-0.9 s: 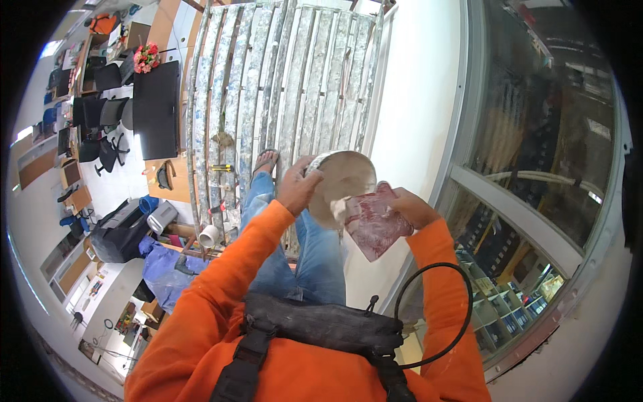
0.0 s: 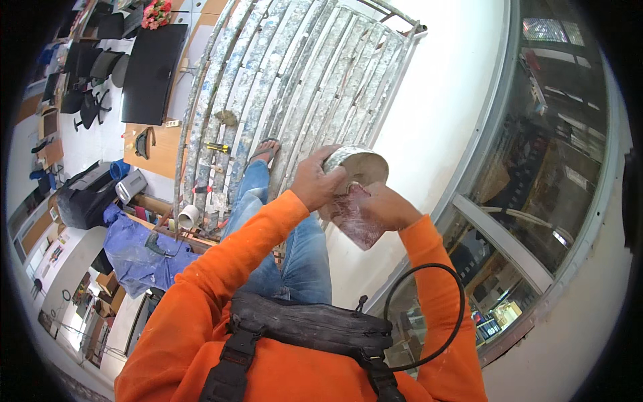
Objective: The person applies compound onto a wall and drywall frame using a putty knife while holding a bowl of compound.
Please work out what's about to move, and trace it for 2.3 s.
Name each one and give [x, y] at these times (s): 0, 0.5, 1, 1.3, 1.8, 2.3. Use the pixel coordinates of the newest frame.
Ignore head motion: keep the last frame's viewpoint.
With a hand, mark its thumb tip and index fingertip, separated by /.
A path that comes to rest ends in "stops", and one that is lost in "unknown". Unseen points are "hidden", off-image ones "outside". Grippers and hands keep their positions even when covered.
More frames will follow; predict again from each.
round bowl of compound: [356, 175] [303, 175] [284, 188] [275, 178] [264, 177] [260, 172]
red putty knife: [358, 218] [546, 294] [613, 252] [588, 286] [604, 242] [608, 251]
left hand: [339, 169]/[338, 150] [274, 159]/[282, 148] [261, 174]/[270, 163] [253, 164]/[261, 154] [239, 164]/[245, 153] [234, 161]/[239, 150]
right hand: [355, 198]/[357, 205] [553, 308]/[554, 284] [602, 261]/[605, 226] [579, 290]/[584, 263] [594, 251]/[593, 235] [599, 253]/[597, 233]

